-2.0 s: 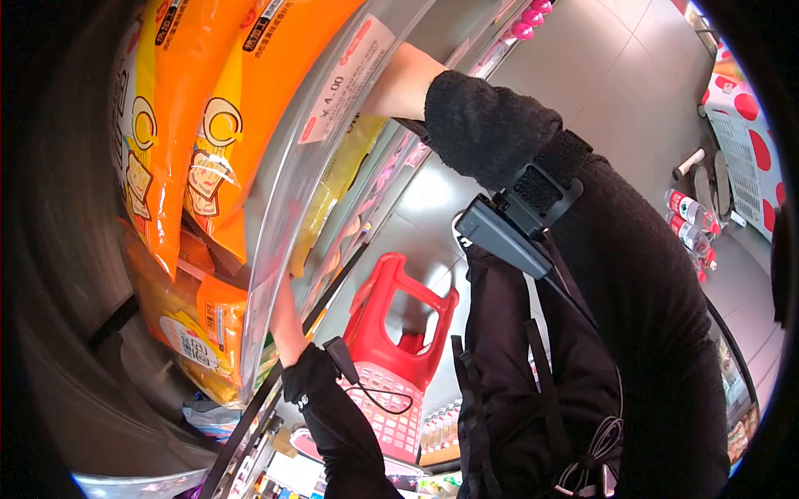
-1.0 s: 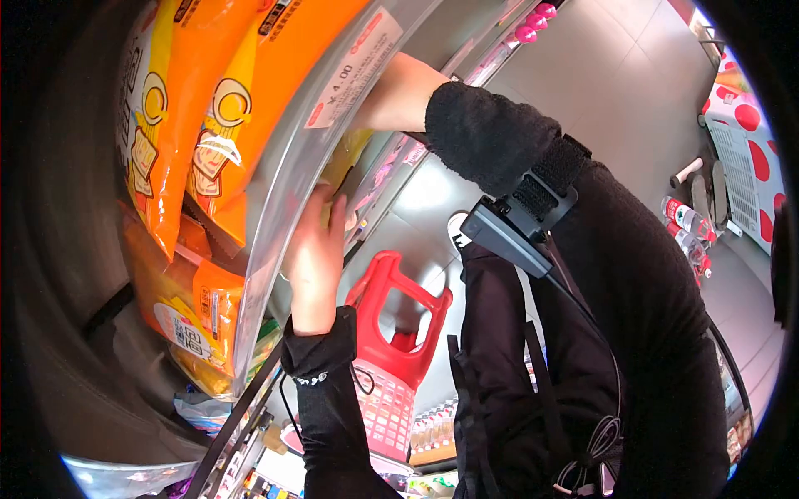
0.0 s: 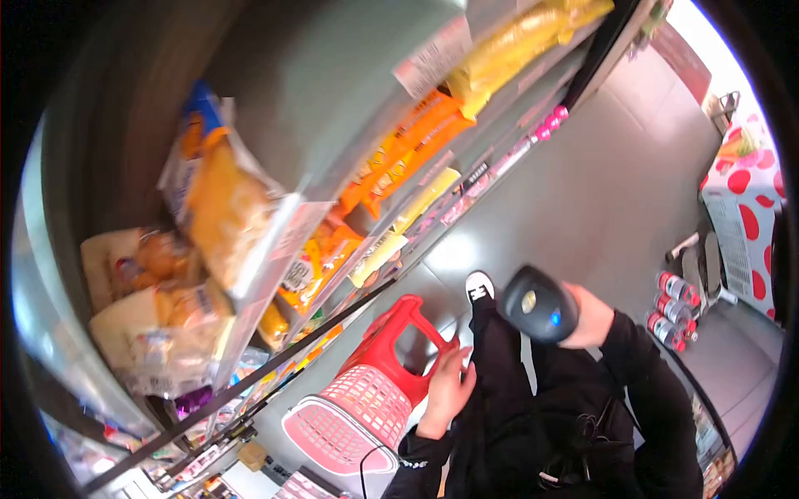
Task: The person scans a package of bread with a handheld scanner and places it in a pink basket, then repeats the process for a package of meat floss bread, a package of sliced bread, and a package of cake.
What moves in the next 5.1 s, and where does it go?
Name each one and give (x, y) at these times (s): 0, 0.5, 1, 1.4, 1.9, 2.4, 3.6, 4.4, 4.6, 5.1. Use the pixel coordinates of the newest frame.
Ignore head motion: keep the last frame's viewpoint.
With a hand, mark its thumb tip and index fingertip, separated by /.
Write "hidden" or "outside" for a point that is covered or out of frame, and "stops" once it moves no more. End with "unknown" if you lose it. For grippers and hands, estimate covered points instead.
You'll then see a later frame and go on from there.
black handheld barcode scanner: (539, 304) (532, 466) outside outside outside outside (379, 482) (378, 477) (368, 481) outside
tan and cream round bread package: hidden (349, 406) (349, 406) (349, 406) (349, 406) (349, 406) (349, 406) (357, 399) (349, 403) (317, 427)
left hand: (471, 365)/(469, 349) (467, 432)/(458, 412) (420, 467)/(407, 453) (414, 478)/(402, 466) (416, 485)/(406, 474) (364, 478)/(358, 468) (342, 417)/(344, 414) (341, 408)/(347, 408) (333, 413)/(340, 411) (315, 439)/(319, 438)
right hand: (540, 334)/(534, 300) (550, 486)/(523, 456) outside outside outside outside (387, 494)/(379, 482) (385, 491)/(378, 475) (377, 496)/(368, 479) outside/(352, 497)

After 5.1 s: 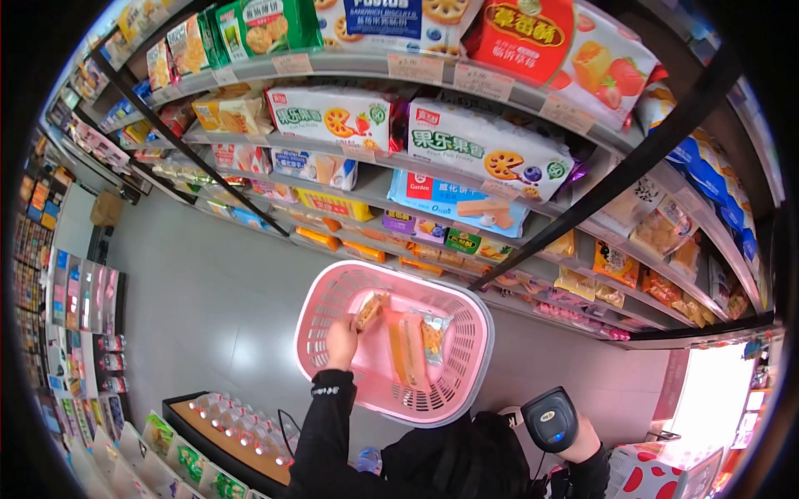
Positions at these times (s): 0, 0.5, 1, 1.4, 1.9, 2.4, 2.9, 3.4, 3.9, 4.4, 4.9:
black handheld barcode scanner: (549, 418) (559, 393) (530, 420) (504, 444) (508, 442) (567, 400) (654, 390) (676, 408) (672, 403) (656, 375) (655, 340)
tan and cream round bread package: (370, 312) (390, 363) (371, 394) (342, 390) (361, 409) (479, 414) (629, 381) (639, 395) (643, 376) (637, 346) (630, 318)
left hand: (355, 318)/(354, 321) (320, 324)/(326, 328) (352, 349)/(371, 327) (310, 351)/(307, 323) (335, 378)/(325, 351) (483, 364)/(477, 359) (646, 337)/(638, 334) (639, 357)/(633, 363) (641, 342)/(635, 346) (641, 316)/(633, 316) (645, 299)/(643, 290)
right hand: (542, 439)/(547, 413) (540, 424)/(545, 389) (521, 465)/(512, 410) (508, 484)/(490, 438) (518, 481)/(495, 436) (553, 449)/(542, 406) (643, 417)/(641, 384) (672, 416)/(671, 406) (669, 408)/(669, 396) (651, 377)/(653, 370) (652, 340)/(653, 337)

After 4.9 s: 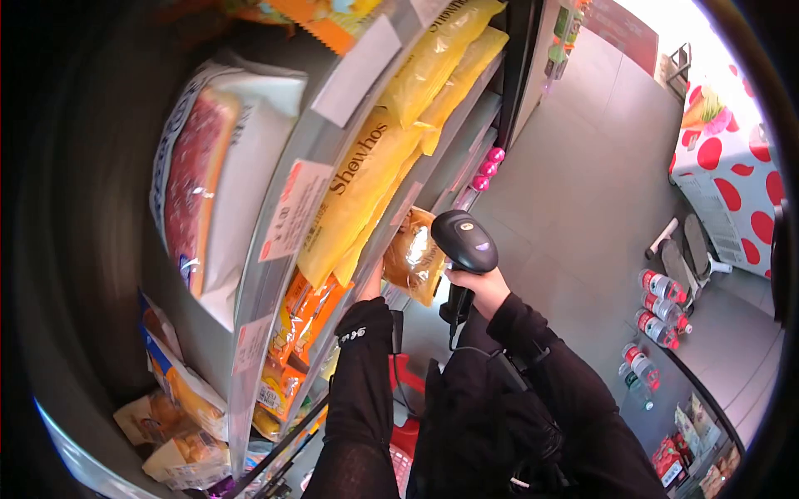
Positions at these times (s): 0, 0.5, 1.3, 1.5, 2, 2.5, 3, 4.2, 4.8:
black handheld barcode scanner: (463, 247) (430, 234) (551, 355) (596, 443) outside outside outside outside outside
tan and cream round bread package: (413, 256) (399, 266) (393, 250) stops
salmon-pink meat floss bread package: (363, 469) (363, 469) (363, 469) (363, 469) (363, 469) (363, 469) (363, 469) (361, 472) outside
left hand: (375, 232)/(362, 221) (406, 280)/(391, 252) (445, 379)/(445, 362) (459, 439)/(455, 422) (430, 498)/(423, 488) outside (357, 494)/(356, 488) (360, 469)/(365, 472) outside
right hand: (449, 278)/(451, 257) (417, 263)/(416, 240) (543, 396)/(536, 352) (578, 473)/(579, 442) outside outside outside outside outside

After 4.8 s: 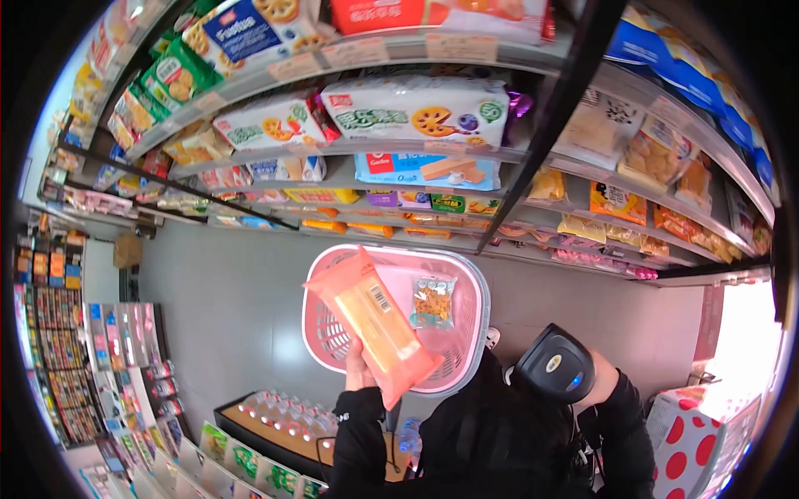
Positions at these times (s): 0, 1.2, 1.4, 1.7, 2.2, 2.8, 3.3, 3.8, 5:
black handheld barcode scanner: (554, 367) (661, 411) (678, 411) (702, 410) (713, 414) (710, 394) (717, 357) (721, 328) (712, 294)
salmon-pink meat floss bread package: (373, 327) (599, 376) (633, 382) (670, 384) (680, 374) (689, 364) (700, 345) (702, 303) hidden
left hand: (355, 336)/(382, 314) (595, 371)/(588, 365) (633, 376)/(626, 376) (675, 380)/(664, 378) unknown
right hand: (555, 397)/(548, 357) (657, 436)/(661, 404) (673, 433)/(680, 403) (695, 432)/(702, 405) (705, 434)/(713, 410) (702, 415)/(708, 392) (712, 368)/(713, 353) (720, 330)/(715, 319) (710, 294)/(708, 293)

